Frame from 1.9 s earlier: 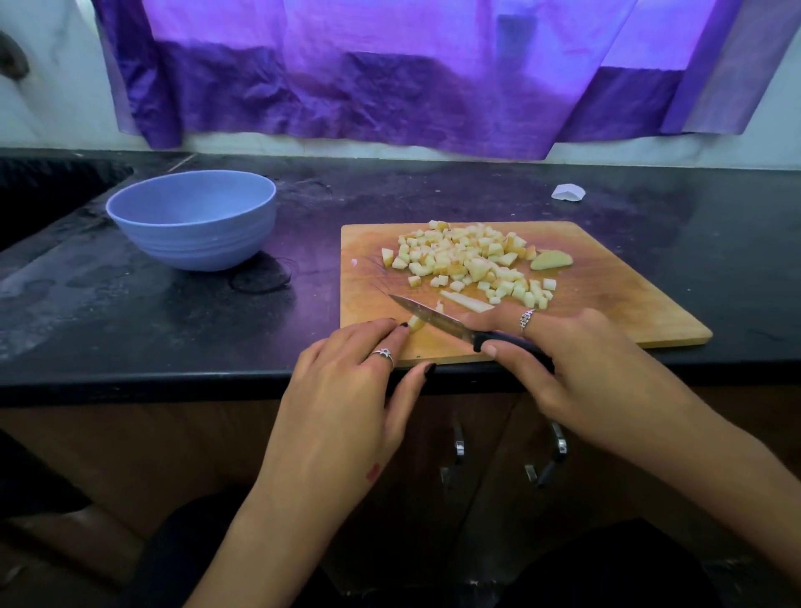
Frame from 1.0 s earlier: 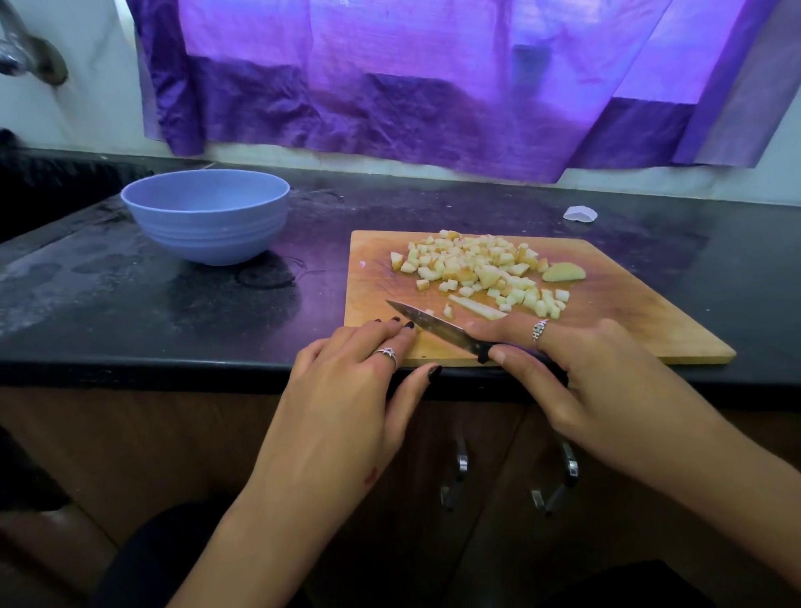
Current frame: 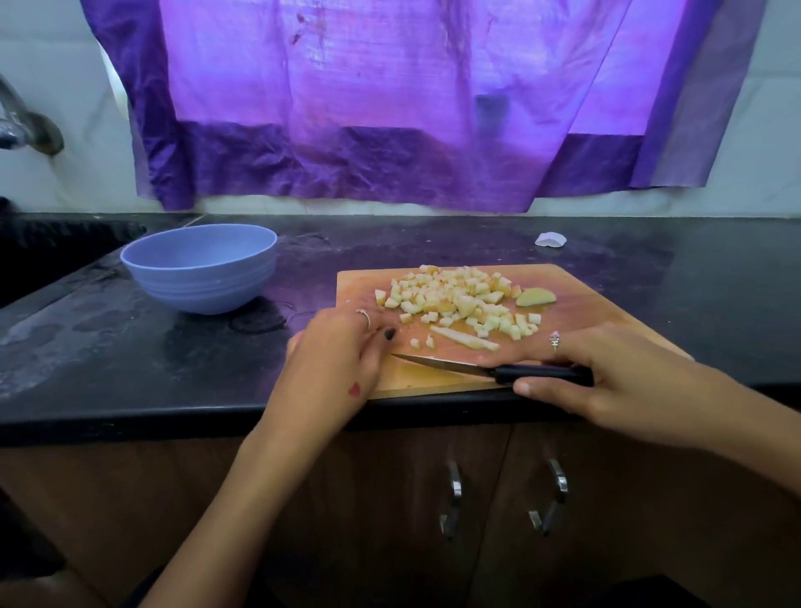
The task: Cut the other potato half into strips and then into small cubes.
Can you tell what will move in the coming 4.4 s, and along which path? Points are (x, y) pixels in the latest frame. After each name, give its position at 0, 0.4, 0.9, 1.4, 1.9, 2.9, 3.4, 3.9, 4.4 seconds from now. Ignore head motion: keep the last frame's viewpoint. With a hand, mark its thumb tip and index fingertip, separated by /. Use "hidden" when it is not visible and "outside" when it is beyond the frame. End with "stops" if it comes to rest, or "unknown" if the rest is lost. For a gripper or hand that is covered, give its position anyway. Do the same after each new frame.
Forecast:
black-handled paring knife: (493, 372) (461, 315) (547, 282) (560, 282) (566, 283) (556, 288) (534, 362) (535, 360) (525, 365)
pale potato strip: (459, 337) (459, 337) (470, 336) (481, 335) (493, 334) (451, 345) stops
thin potato strip: (482, 343) (482, 343) hidden hidden hidden (439, 331) stops
left hand: (396, 322)/(405, 324) (364, 289)/(380, 276) (516, 329)/(519, 314) (519, 328)/(502, 319) (510, 352)/(508, 350) (429, 342)/(431, 337) (453, 362)/(443, 356) (453, 368)/(447, 358) (453, 371)/(449, 361)
right hand: (516, 387)/(476, 370) (472, 322)/(444, 302) (559, 291)/(539, 261) (572, 292)/(552, 257) (578, 294)/(557, 258) (570, 299)/(548, 264) (542, 361)/(566, 404) (541, 367)/(504, 359) (530, 362)/(495, 358)

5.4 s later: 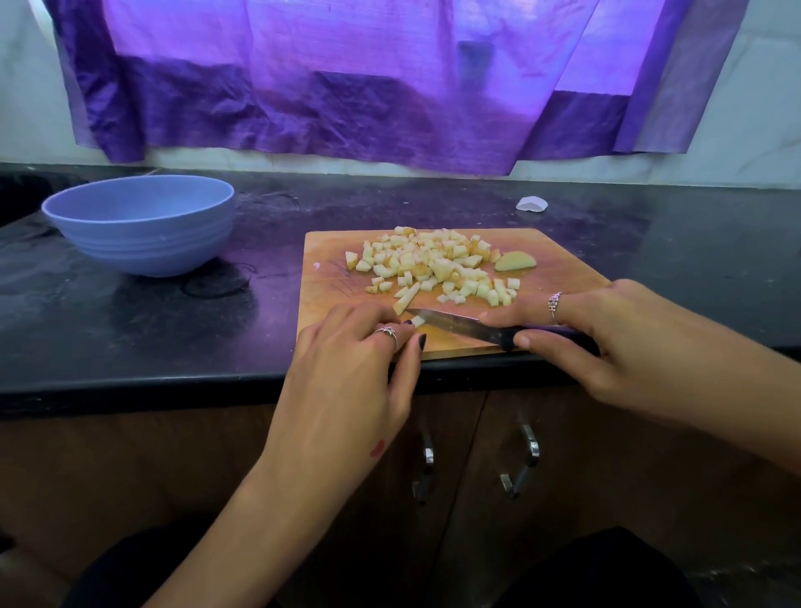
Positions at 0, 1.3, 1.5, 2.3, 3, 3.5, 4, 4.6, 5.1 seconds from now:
black-handled paring knife: (501, 336) (508, 339) (507, 341) (503, 347) (507, 342) (532, 314) (488, 323) (488, 300) (467, 328)
thin potato strip: (407, 298) (407, 298) (407, 298) (407, 298) (408, 295) (408, 305) (405, 317) stops
left hand: (415, 339)/(413, 336) (408, 349)/(412, 331) (410, 349)/(410, 332) (414, 351)/(409, 335) (402, 305)/(392, 301) (403, 311)/(397, 323) (399, 322)/(393, 339) stops
right hand: (509, 337)/(475, 333) (517, 335)/(474, 329) (516, 335)/(474, 325) (506, 341)/(463, 321) (515, 336)/(471, 324) (543, 322)/(506, 300) (508, 319)/(496, 324) (491, 301)/(460, 292) (471, 324)/(433, 313)

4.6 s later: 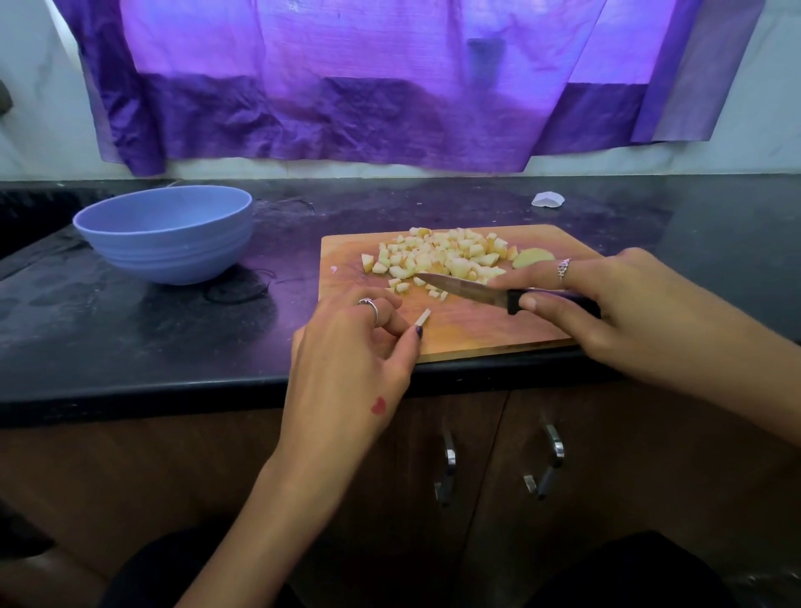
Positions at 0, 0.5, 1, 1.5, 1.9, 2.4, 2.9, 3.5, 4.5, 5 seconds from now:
black-handled paring knife: (508, 298) (487, 327) (487, 322) (500, 323) (487, 332) (493, 326) (467, 338) (474, 322) (491, 276) (522, 297)
left hand: (418, 325)/(412, 342) (416, 324)/(413, 340) (419, 322)/(414, 345) (418, 322)/(410, 346) (409, 328)/(411, 347) (412, 326)/(407, 342) (409, 325)/(411, 332) (415, 316)/(410, 338) (348, 242)/(369, 230) (353, 247)/(370, 233)
right hand: (511, 300)/(479, 291) (492, 324)/(452, 313) (500, 321)/(456, 309) (511, 321)/(465, 311) (496, 326)/(448, 309) (498, 322)/(448, 301) (470, 338)/(437, 348) (481, 315)/(446, 276) (504, 288)/(482, 268) (539, 307)/(522, 297)

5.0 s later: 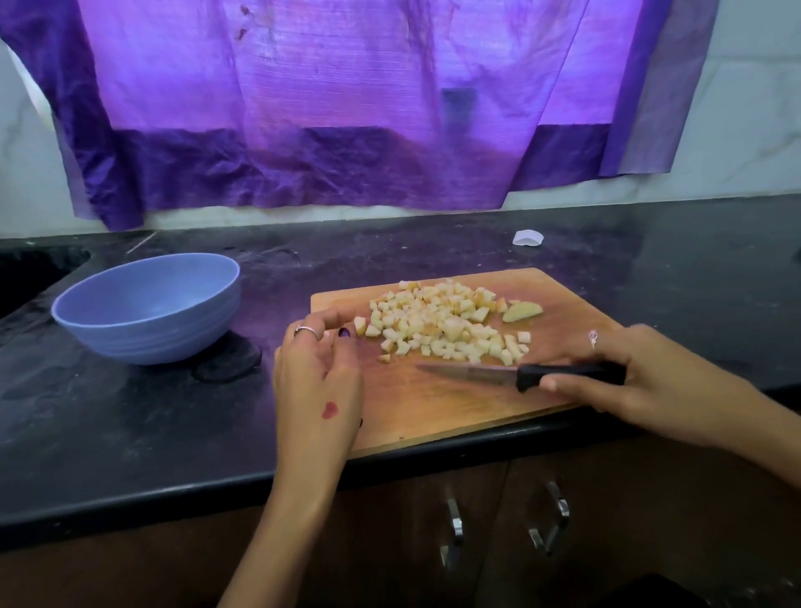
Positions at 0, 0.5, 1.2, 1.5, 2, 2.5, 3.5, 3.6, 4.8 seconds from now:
black-handled paring knife: (519, 375) (596, 272) (607, 280) (596, 284) (533, 301) (526, 330) (473, 390) (475, 393) (461, 382)
potato slice with skin: (522, 311) (522, 311) (515, 301) (409, 346) (408, 375) (408, 386) (429, 385) stops
left hand: (346, 325)/(363, 310) (505, 288)/(503, 250) (512, 297)/(510, 292) (411, 351)/(404, 343) (408, 376)/(407, 370) (382, 345)/(394, 333) (446, 380)/(428, 365) (447, 384)/(429, 364) (445, 384)/(422, 374)
right hand: (537, 385)/(519, 374) (610, 282)/(601, 275) (626, 281)/(614, 283) (616, 282)/(603, 295) (547, 321)/(553, 329) (538, 347)/(520, 330) (481, 395)/(449, 376) (485, 404)/(468, 404) (451, 389)/(431, 370)

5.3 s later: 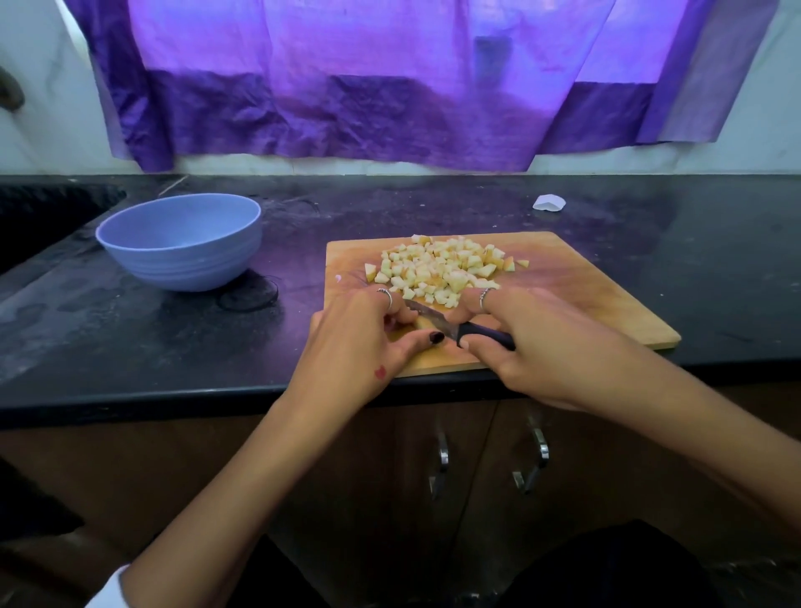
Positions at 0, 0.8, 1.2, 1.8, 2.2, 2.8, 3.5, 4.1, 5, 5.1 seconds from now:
black-handled paring knife: (457, 332) (491, 369) (486, 337) (522, 329) (485, 336) (468, 329) (471, 329) (455, 329) stops
potato slice with skin: (427, 325) (424, 324) (420, 320) (405, 320) (416, 315) (417, 318) (417, 318) (416, 319) (409, 324) (408, 324)
left hand: (441, 329)/(418, 327) (441, 332)/(421, 325) (446, 329)/(423, 329) (410, 319)/(405, 310) (413, 317)/(413, 316) (411, 331)/(411, 327) (412, 327)/(415, 325) (412, 328)/(415, 328) (400, 328)/(398, 330) (400, 330)/(400, 329)
right hand: (449, 336)/(433, 318) (483, 374)/(467, 345) (485, 337)/(460, 300) (533, 332)/(506, 311) (485, 349)/(463, 314) (469, 332)/(441, 305) (470, 337)/(439, 310) (450, 329)/(423, 317) (461, 338)/(441, 329) (458, 335)/(433, 323)

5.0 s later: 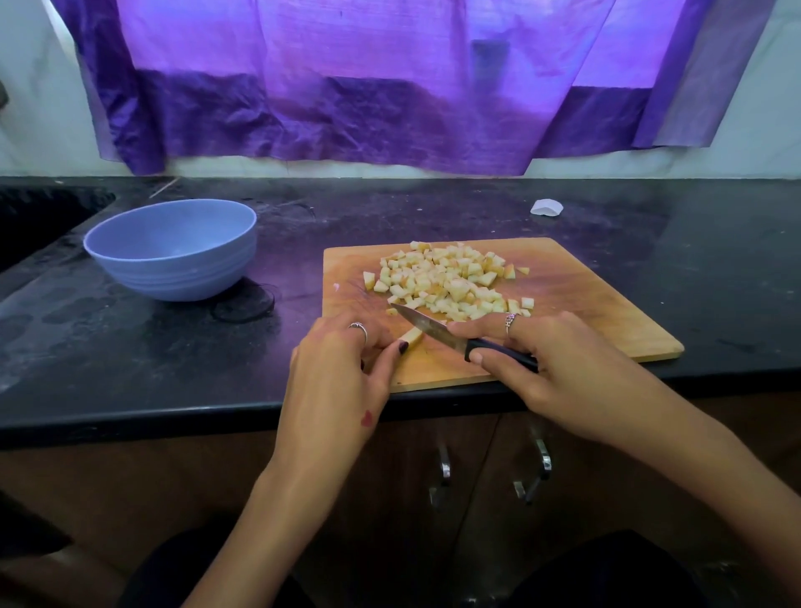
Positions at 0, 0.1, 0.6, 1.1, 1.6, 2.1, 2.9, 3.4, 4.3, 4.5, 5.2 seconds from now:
black-handled paring knife: (467, 346) (462, 344) (474, 342) (445, 343) (450, 357) (459, 365) (456, 342) (428, 354) (435, 359) stops
potato slice with skin: (411, 336) (410, 337) (409, 336) (406, 339) (409, 338) (408, 340) (405, 341) (402, 344) stops
right hand: (465, 352)/(445, 344) (462, 349)/(436, 337) (472, 349)/(439, 321) (443, 347)/(417, 323) (447, 357)/(421, 324) (455, 370)/(466, 362) (449, 349)/(464, 343) (420, 354)/(424, 346) (428, 363)/(436, 359) (431, 366)/(443, 369) (429, 360)/(415, 328)

